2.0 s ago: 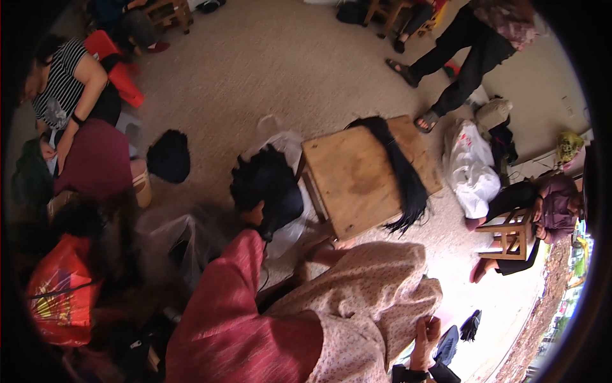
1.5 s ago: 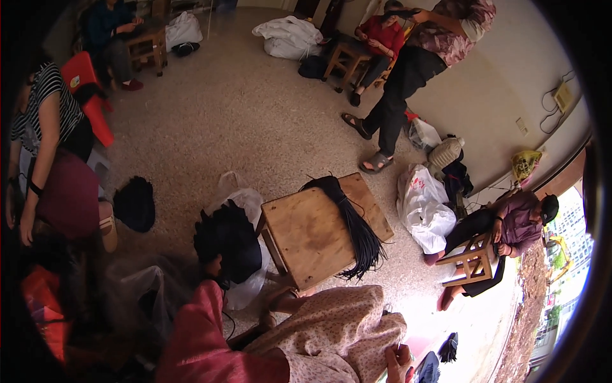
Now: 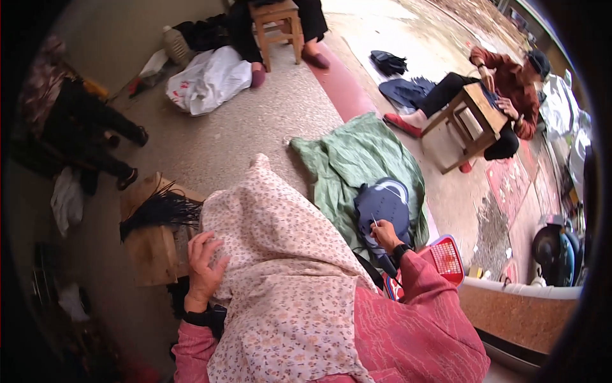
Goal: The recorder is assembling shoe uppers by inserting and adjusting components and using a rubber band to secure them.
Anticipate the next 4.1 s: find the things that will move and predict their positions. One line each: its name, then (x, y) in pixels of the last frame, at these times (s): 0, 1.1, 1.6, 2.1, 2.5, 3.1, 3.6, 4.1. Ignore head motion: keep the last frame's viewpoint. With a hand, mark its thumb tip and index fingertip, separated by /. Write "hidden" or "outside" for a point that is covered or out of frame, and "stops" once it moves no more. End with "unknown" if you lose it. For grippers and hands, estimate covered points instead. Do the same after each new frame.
thin metal lacing needle: (374, 221) (409, 227) (403, 227) (351, 205) (364, 195) (137, 205) (130, 228) (130, 231)
left hand: (227, 258)/(220, 247) (239, 258)/(228, 261) (238, 255)/(227, 260) (236, 260)/(227, 263) (243, 257)/(235, 262) (249, 256)/(245, 258) (239, 263)/(236, 265) (241, 254)/(237, 258)
right hand: (373, 228)/(372, 229) (400, 230)/(403, 234) (401, 237)/(399, 235) (350, 217)/(350, 222) (366, 204)/(364, 203) (161, 205)/(161, 200) (150, 213)/(152, 211) (157, 212)/(151, 208)

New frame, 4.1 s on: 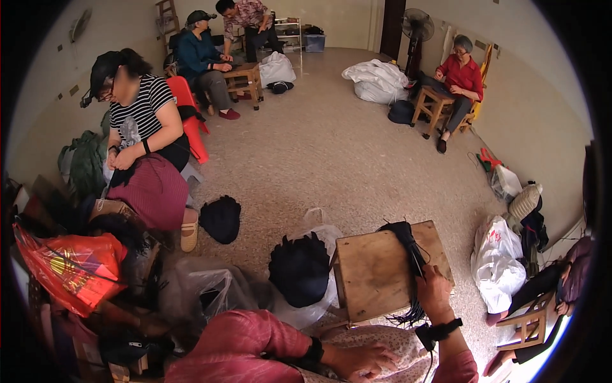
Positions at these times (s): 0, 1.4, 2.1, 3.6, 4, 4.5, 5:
wooden stool: (390, 271) (390, 271) (390, 271) (404, 256) (412, 240) stops
left hand: (371, 380)/(367, 374) (287, 306)/(285, 310) (285, 306)/(283, 310) (371, 303)/(377, 297) (362, 279)/(365, 291) (288, 276)/(288, 281) (284, 272)/(292, 277)
right hand: (421, 280)/(426, 272) outside/(429, 368) outside/(430, 372) (455, 316)/(457, 306) (440, 298)/(429, 300) (374, 291)/(369, 289) (363, 293)/(358, 293)

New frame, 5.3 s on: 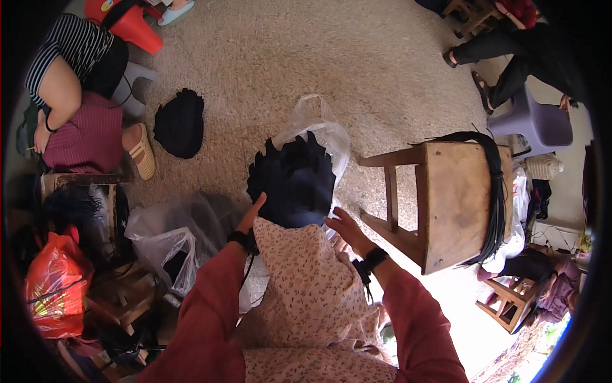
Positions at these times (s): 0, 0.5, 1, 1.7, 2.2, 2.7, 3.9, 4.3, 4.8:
stack of dark navy shoe uppers: (292, 181) (301, 181) (283, 171) (315, 120) (414, 279) (405, 359) (413, 294) hidden hidden
right hand: (325, 221)/(335, 208) (315, 218)/(328, 191) (306, 217)/(324, 175) (333, 212)/(395, 137) (396, 354)/(472, 269) (391, 382)/(405, 349) (401, 299)/(425, 274) unknown

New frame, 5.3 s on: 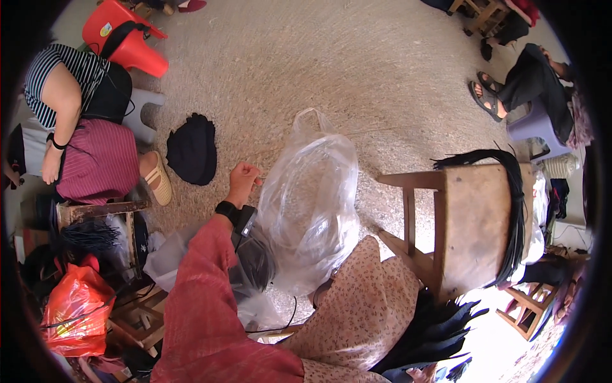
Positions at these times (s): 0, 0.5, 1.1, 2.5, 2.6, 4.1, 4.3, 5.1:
stack of dark navy shoe uppers: hidden (413, 360) outside outside outside outside outside outside
pale rubber band: (256, 178) (349, 262) hidden hidden hidden hidden hidden hidden
left hand: (257, 170)/(256, 170) (343, 251)/(359, 244) (473, 358)/(456, 369) (470, 369)/(464, 364) outside/(445, 380) outside outside (453, 370)/(457, 350)

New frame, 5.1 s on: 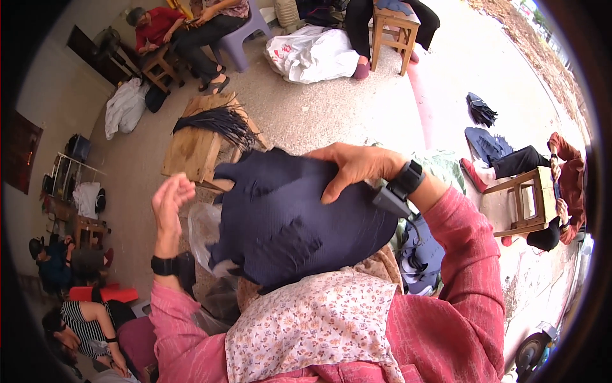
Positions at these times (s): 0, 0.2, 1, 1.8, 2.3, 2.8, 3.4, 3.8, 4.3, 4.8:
stack of dark navy shoe uppers: (301, 215) (295, 222) (303, 230) (312, 228) (313, 230) (314, 228) (307, 222) (297, 225) (286, 223) (292, 226)
pale rubber band: hidden hidden hidden (306, 161) (316, 161) (309, 158) (299, 155) (278, 155) hidden hidden
left hand: (178, 179)/(186, 175) (244, 137)/(251, 137) (274, 170)/(284, 180) (293, 171)/(307, 179) (304, 179)/(315, 175) (295, 183)/(307, 176) (293, 170)/(294, 173) (278, 164)/(279, 170) (285, 156)/(283, 161) (275, 170)/(274, 172)
right hand: (327, 204)/(295, 178) (321, 214)/(284, 177) (359, 214)/(355, 200) (365, 238)/(368, 180) (359, 255)/(359, 234) (366, 258)/(371, 236) (347, 207)/(341, 188) (333, 208)/(342, 198) (339, 220)/(323, 201) (340, 228)/(321, 211)

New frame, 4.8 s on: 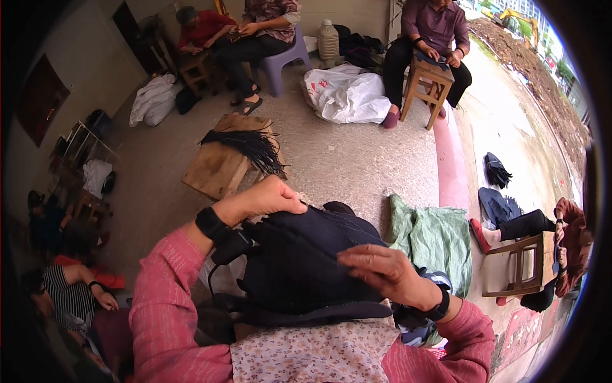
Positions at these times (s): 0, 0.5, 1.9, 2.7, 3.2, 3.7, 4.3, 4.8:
stack of dark navy shoe uppers: (308, 268) (312, 260) (322, 274) (316, 287) (317, 325) (315, 275) (308, 276) (311, 267)
pale rubber band: hidden hidden (332, 213) (336, 217) (320, 277) hidden hidden hidden
left hand: (300, 211)/(297, 212) (308, 168)/(304, 176) (329, 214)/(326, 224) (316, 237)/(330, 236) (307, 286)/(308, 283) (312, 211)/(317, 207) (316, 214)/(320, 215) (315, 201)/(314, 224)
right hand: (355, 278)/(342, 261) (349, 249)/(344, 225) (389, 236)/(363, 234) (359, 263)/(347, 261) (349, 307)/(331, 292) (390, 274)/(357, 263) (401, 336)/(405, 257) (360, 289)/(358, 283)

